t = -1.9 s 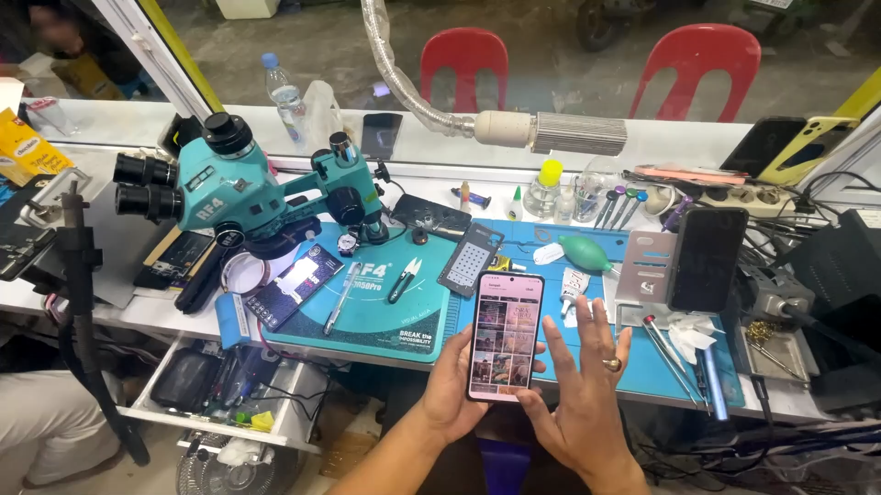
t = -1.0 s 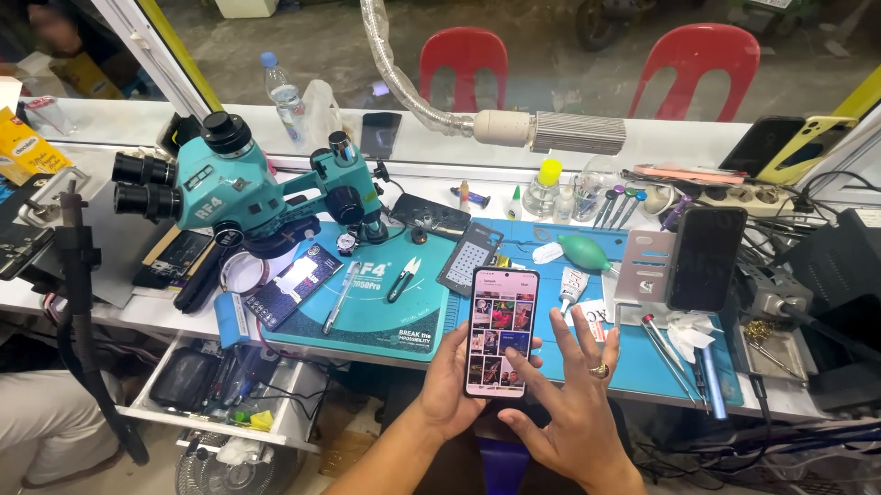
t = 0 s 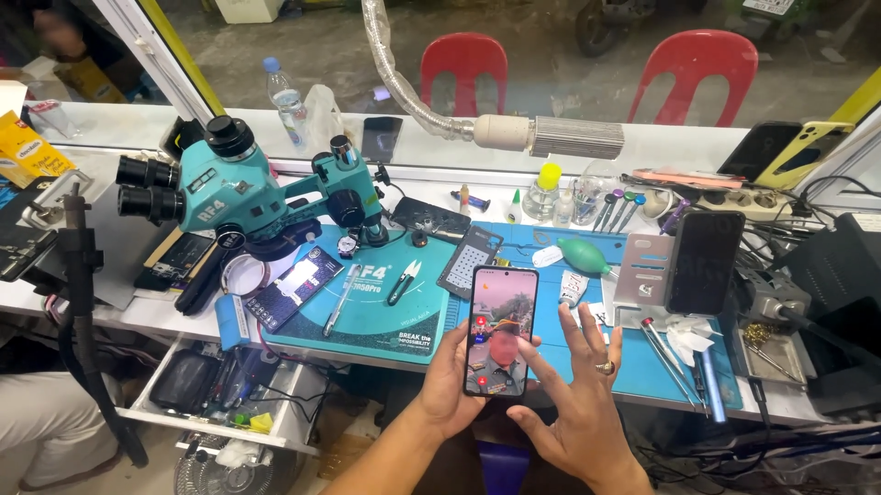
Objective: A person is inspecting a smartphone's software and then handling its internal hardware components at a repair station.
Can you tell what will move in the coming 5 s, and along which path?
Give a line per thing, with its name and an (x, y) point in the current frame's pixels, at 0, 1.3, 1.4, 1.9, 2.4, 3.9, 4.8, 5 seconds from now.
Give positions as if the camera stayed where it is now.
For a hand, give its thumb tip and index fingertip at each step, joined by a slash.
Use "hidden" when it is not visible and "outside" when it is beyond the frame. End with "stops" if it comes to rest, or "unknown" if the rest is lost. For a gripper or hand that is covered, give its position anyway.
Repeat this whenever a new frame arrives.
right hand: (508, 409)/(514, 343) (499, 434)/(497, 372) (499, 430)/(502, 366) (498, 424)/(509, 356) (498, 419)/(505, 367) (501, 424)/(509, 351) (506, 422)/(507, 365) (509, 404)/(518, 336)

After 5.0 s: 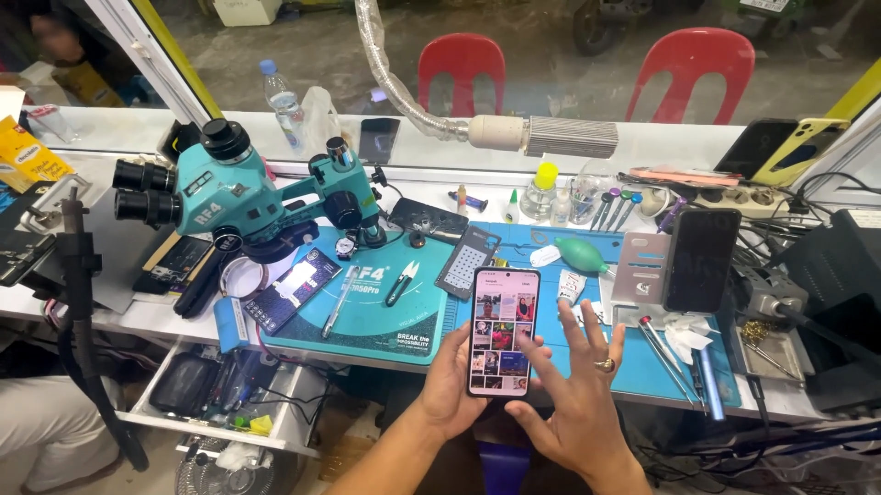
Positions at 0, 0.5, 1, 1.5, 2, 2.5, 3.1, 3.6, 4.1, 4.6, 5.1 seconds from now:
black smartphone with lit screen: (502, 334) (502, 331) (502, 333) (506, 336) (504, 333) (505, 333) (494, 319) stops
left hand: (471, 321)/(520, 309) (469, 318)/(525, 311) (468, 320)/(523, 312) (474, 323)/(524, 313) (470, 322)/(525, 314) (474, 319)/(526, 310) (464, 310)/(509, 299) (460, 308)/(501, 294) (456, 306)/(503, 296) (457, 309)/(503, 299) (459, 311)/(507, 303)
right hand: (506, 404)/(515, 336) (509, 414)/(511, 355) (507, 408)/(512, 348) (499, 429)/(493, 381) (506, 404)/(506, 352) (524, 372)/(547, 307) (521, 387)/(528, 334) (490, 427)/(491, 377) (492, 434)/(496, 373) (501, 424)/(503, 365) (476, 434)/(472, 381)

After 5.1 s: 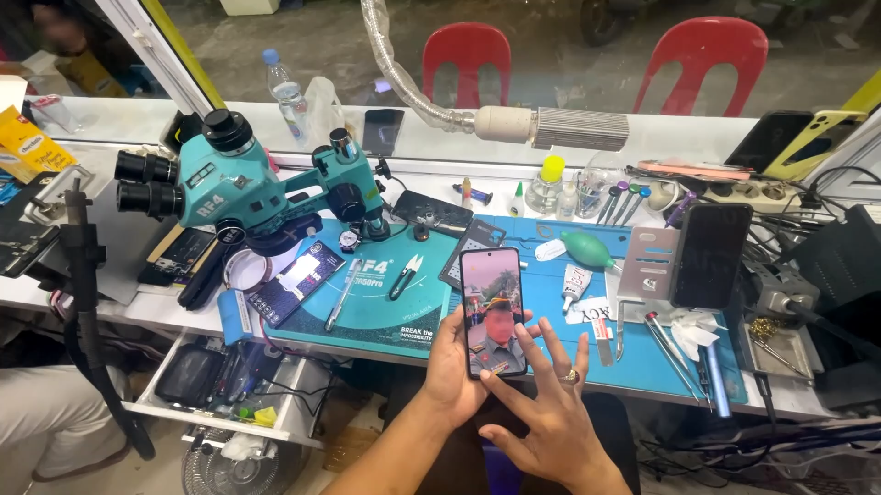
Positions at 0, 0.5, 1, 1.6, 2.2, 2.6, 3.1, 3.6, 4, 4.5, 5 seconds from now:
black smartphone with lit screen: (494, 312) (494, 315) (496, 314) (501, 319) (496, 318) (495, 313) (500, 314) (503, 292) (506, 286) (501, 282) (508, 285)
left hand: (463, 305)/(511, 298) (465, 305)/(514, 301) (465, 305)/(510, 298) (470, 310)/(518, 307) (467, 308)/(513, 303) (465, 306)/(512, 301) (473, 307)/(522, 307) (473, 285)/(520, 281) (484, 278)/(521, 277) (477, 275)/(516, 272) (486, 275)/(518, 274)
right hand: (480, 429)/(476, 376) (505, 418)/(506, 357) (533, 357)/(543, 312) (536, 346)/(541, 303) (560, 343)/(569, 301) (486, 415)/(480, 376) (483, 401)/(480, 349) (494, 400)/(481, 357) (514, 348)/(515, 316) (494, 350)/(491, 326) (529, 310)/(539, 275)

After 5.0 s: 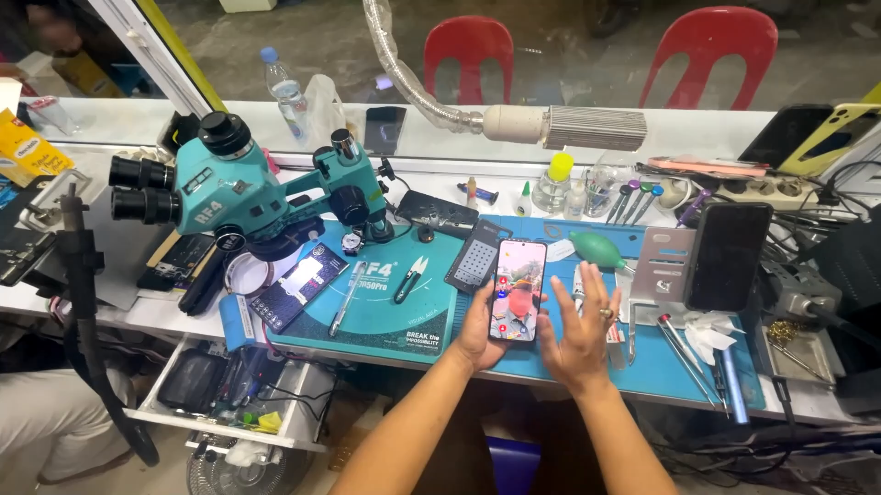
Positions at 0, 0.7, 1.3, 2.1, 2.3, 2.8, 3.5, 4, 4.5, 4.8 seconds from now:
right hand: (540, 317)/(550, 281) (519, 355)/(522, 329) (523, 354)/(524, 327) (521, 355)/(524, 315) (520, 355)/(525, 312) (506, 338)/(506, 306) (488, 355)/(487, 321) (500, 351)/(500, 314) (507, 330)/(515, 289) (519, 331)/(532, 287)

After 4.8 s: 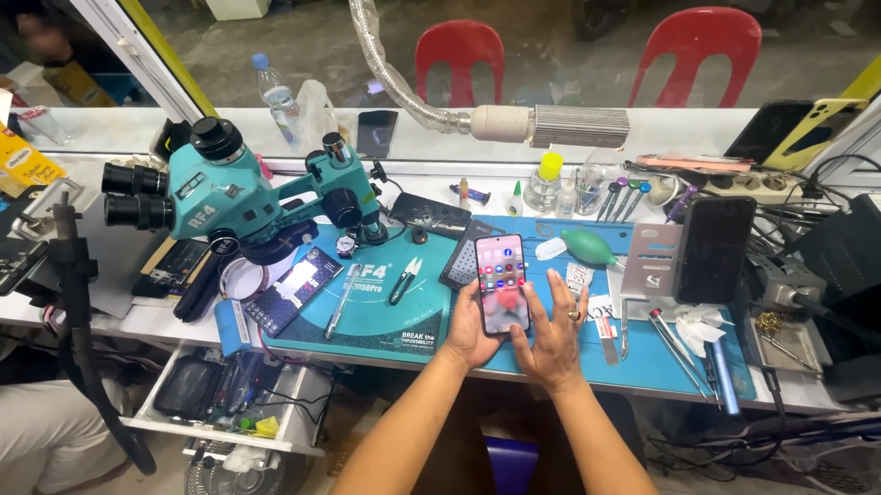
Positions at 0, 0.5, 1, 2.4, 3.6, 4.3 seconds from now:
right hand: (512, 326)/(523, 283) (497, 336)/(499, 296) (499, 328)/(508, 286) (504, 344)/(501, 321) (504, 334)/(506, 300) (492, 340)/(489, 304)

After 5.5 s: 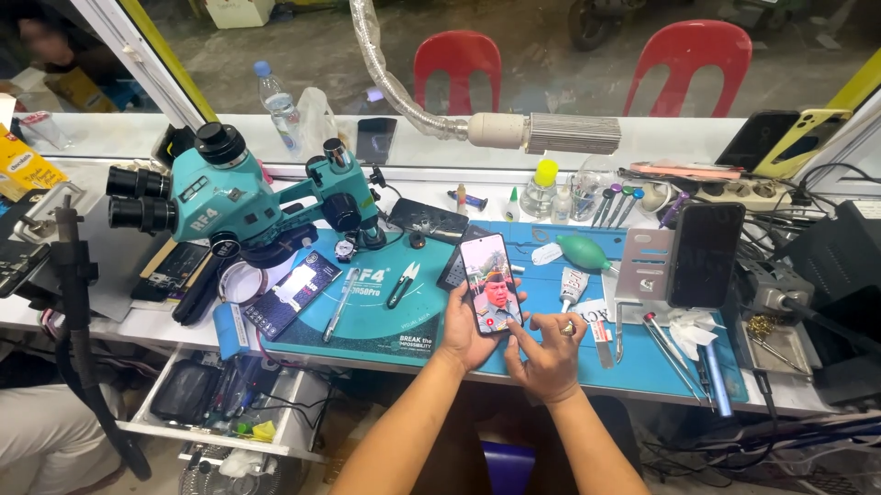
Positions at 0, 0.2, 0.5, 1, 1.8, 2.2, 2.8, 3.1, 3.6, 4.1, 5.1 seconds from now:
right hand: (515, 337)/(507, 323) (515, 336)/(507, 322) (514, 337)/(506, 322) (495, 328)/(498, 291) (494, 337)/(493, 300) (497, 331)/(502, 291) (497, 333)/(505, 291) (498, 347)/(494, 318) (520, 329)/(519, 308) (514, 328)/(512, 305) (515, 330)/(512, 303)

